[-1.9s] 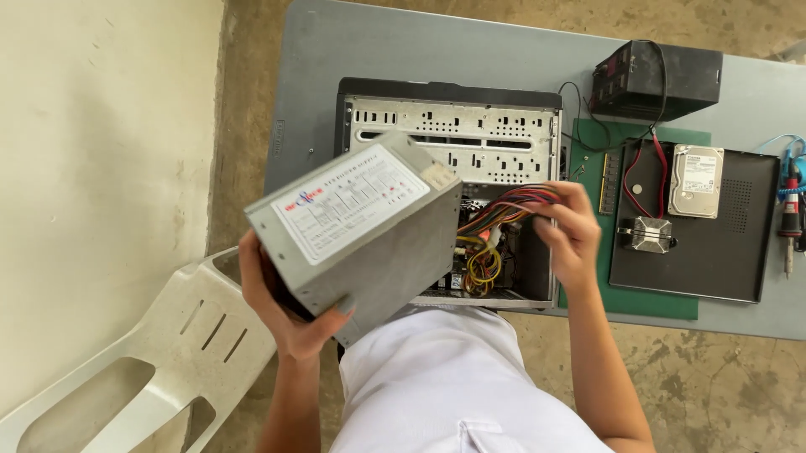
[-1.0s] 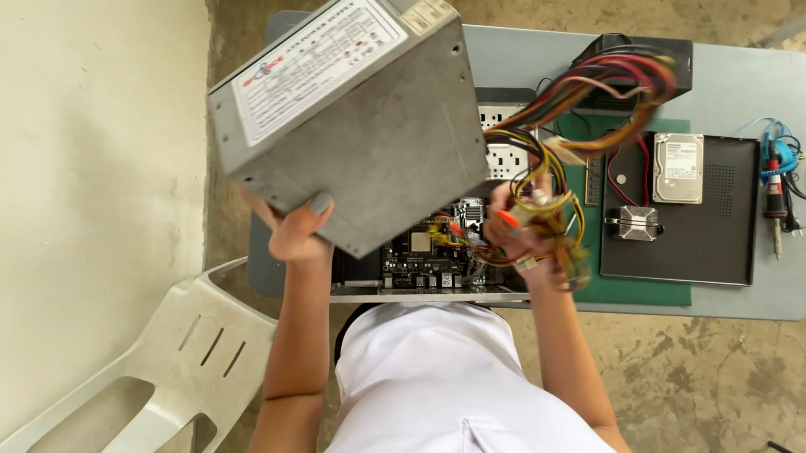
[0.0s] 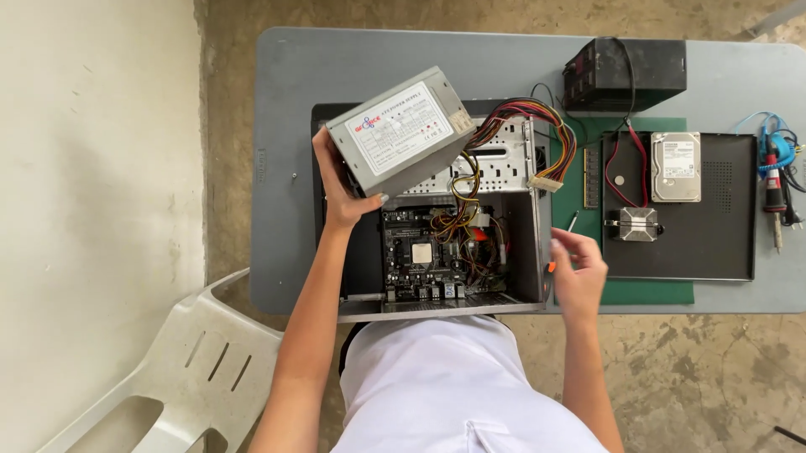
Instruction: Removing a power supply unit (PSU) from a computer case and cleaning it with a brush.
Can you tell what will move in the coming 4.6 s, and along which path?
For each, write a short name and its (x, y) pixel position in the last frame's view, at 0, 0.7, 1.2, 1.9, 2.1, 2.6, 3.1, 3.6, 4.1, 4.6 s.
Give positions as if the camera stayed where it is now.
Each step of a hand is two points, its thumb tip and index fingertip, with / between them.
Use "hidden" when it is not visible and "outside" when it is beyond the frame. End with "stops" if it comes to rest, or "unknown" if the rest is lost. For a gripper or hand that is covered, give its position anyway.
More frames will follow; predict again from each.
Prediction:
blue and yellow paintbrush: hidden hidden (675, 188) (476, 108) (392, 209) (421, 132) (409, 134) (441, 79) (440, 125) (391, 260)
left hand: (392, 194)/(336, 123) (390, 199)/(340, 128) (376, 190)/(338, 131) (383, 200)/(335, 131) (378, 202)/(333, 129) (381, 199)/(333, 132) (375, 194)/(336, 130) (384, 199)/(335, 132) stops
right hand: (551, 243)/(553, 231) (527, 256)/(529, 251) (606, 168)/(617, 169) (470, 113)/(462, 103) (380, 180)/(366, 170) (399, 136)/(390, 132) (420, 130)/(404, 122) (439, 81)/(430, 69) (394, 110)/(382, 109) (374, 249)/(364, 228)

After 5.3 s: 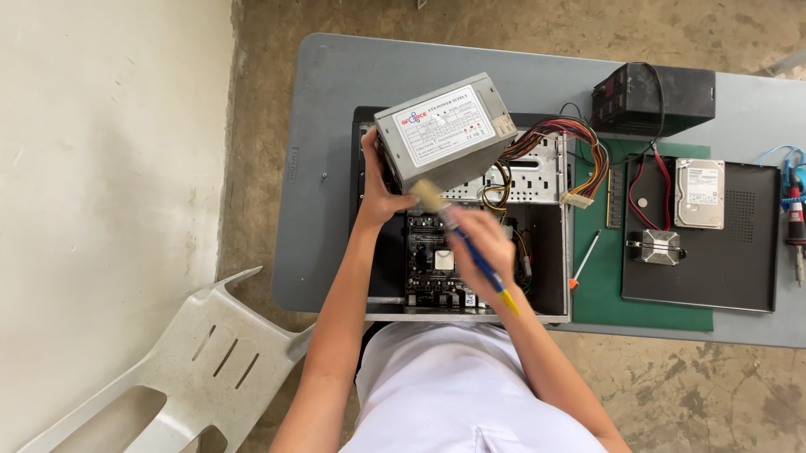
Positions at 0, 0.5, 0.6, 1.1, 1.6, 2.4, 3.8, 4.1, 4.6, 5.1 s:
blue and yellow paintbrush: (467, 245) (438, 262) (475, 239) (443, 253) (443, 250) (528, 220) (457, 253) (548, 217) (503, 236) (454, 245)
right hand: (452, 235)/(451, 217) (418, 250)/(413, 234) (460, 221)/(459, 209) (425, 243)/(420, 224) (421, 241)/(417, 222) (519, 206)/(534, 184) (429, 240)/(426, 215) (537, 193)/(552, 171) (476, 211)/(477, 195) (431, 234)/(431, 215)

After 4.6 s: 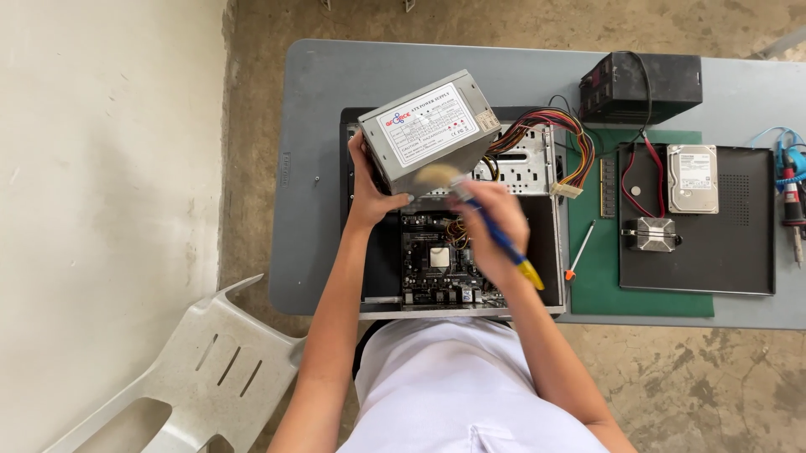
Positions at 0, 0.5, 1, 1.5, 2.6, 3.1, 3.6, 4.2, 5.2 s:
blue and yellow paintbrush: (489, 226) (441, 238) (443, 249) (483, 231) (455, 243) (496, 229) (541, 206) (595, 163) (432, 108)
right hand: (461, 202)/(461, 187) (418, 228)/(417, 209) (421, 236)/(416, 222) (466, 206)/(465, 195) (434, 228)/(430, 210) (472, 206)/(476, 191) (532, 185)/(547, 163) (567, 132)/(561, 119) (418, 123)/(420, 139)

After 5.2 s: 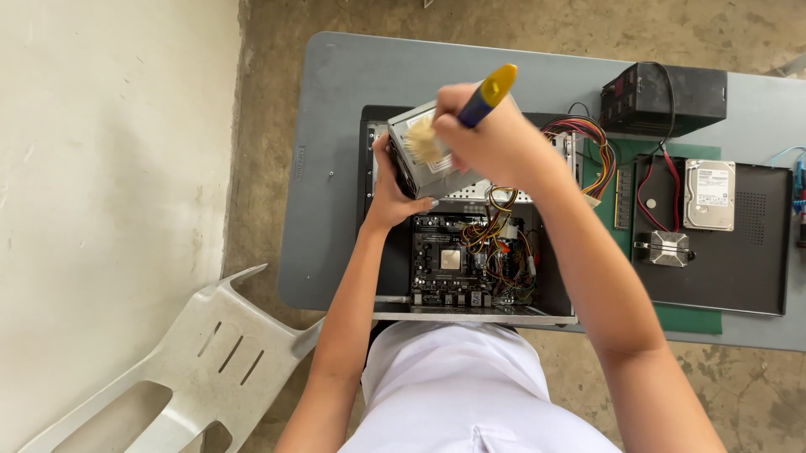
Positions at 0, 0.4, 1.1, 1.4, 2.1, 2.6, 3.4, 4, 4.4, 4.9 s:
gray power supply unit with cables: (453, 141) (458, 138) (459, 137) (455, 139) (445, 154) (471, 156) (482, 169) stops
blue and yellow paintbrush: (466, 113) (441, 113) (418, 177) (549, 146) (523, 134) (533, 134) (543, 130) (504, 252) (478, 268) (497, 268)
left hand: (435, 198)/(397, 133) (433, 199)/(397, 131) (441, 191)/(426, 163) (440, 202)/(392, 132) (465, 219)/(386, 173) (496, 204)/(424, 175) (444, 172)/(475, 109) (451, 162)/(472, 123) stops
right hand: (449, 128)/(451, 144) (419, 118)/(425, 129) (400, 175)/(395, 168) (521, 124)/(507, 105) (465, 153)/(509, 104) (485, 180)/(526, 108) (505, 180)/(528, 113) (496, 234)/(499, 215) (464, 246)/(459, 241) (480, 237)/(480, 226)

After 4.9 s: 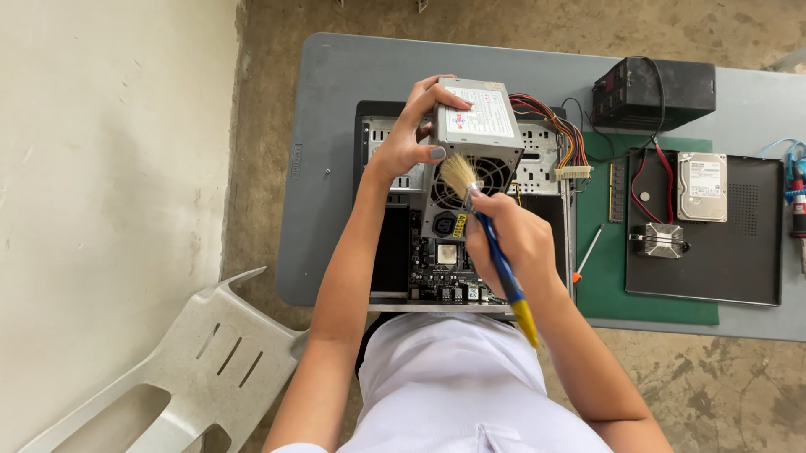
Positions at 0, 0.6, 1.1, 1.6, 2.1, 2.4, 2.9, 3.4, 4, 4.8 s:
blue and yellow paintbrush: (492, 248) (520, 248) (540, 261) (529, 265) (539, 257) (539, 262) (477, 288) (472, 283) (494, 281) (519, 284)
right hand: (475, 218)/(475, 207) (505, 218)/(505, 209) (524, 224)/(522, 222) (502, 243)/(497, 237) (522, 220)/(524, 216) (524, 225)/(522, 219) (466, 267)/(462, 265) (474, 277)/(470, 277) (484, 270)/(474, 261) (504, 255)/(501, 246)

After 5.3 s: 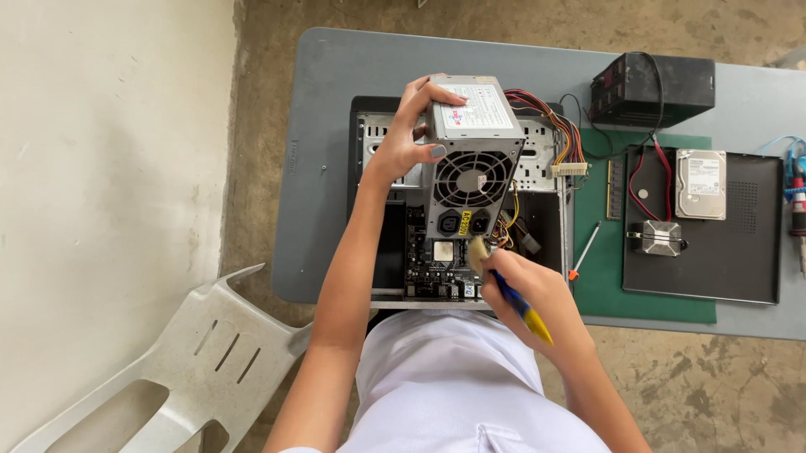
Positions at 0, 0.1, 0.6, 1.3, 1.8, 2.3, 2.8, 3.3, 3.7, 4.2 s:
blue and yellow paintbrush: (509, 291) (511, 294) (480, 297) (486, 257) (487, 252) (499, 273) (486, 259) (502, 250) (520, 261) (534, 259)
left hand: (445, 148)/(459, 106) (446, 146)/(460, 105) (445, 144)/(460, 105) (445, 144)/(459, 104) (445, 145)/(459, 106) (446, 150)/(458, 108) (445, 151)/(459, 109) (451, 172)/(460, 110) (444, 157)/(460, 114) (445, 155)/(460, 113)
right hand: (491, 278)/(494, 283) (493, 266)/(490, 257) (464, 267)/(457, 259) (469, 238)/(467, 211) (464, 230)/(467, 207) (475, 256)/(472, 250) (466, 244)/(463, 236) (493, 226)/(481, 207) (501, 243)/(499, 247) (511, 229)/(508, 220)

